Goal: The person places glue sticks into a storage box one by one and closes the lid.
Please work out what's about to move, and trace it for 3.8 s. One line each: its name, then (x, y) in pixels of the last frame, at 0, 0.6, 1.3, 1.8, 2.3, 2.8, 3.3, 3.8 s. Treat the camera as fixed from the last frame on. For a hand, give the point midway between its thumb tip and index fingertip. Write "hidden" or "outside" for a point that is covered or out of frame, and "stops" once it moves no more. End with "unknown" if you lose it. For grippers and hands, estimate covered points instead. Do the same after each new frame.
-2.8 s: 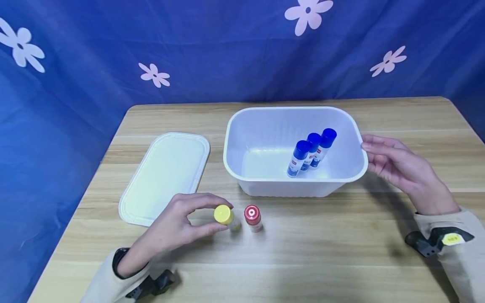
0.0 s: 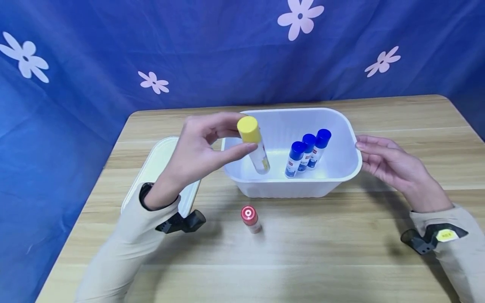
yellow-capped glue stick: (254, 145) (269, 151) (273, 159) (279, 158) (279, 159) (280, 157) (281, 156) hidden
left hand: (240, 139) (258, 147) (264, 155) (270, 155) (271, 157) (271, 154) (272, 153) unknown

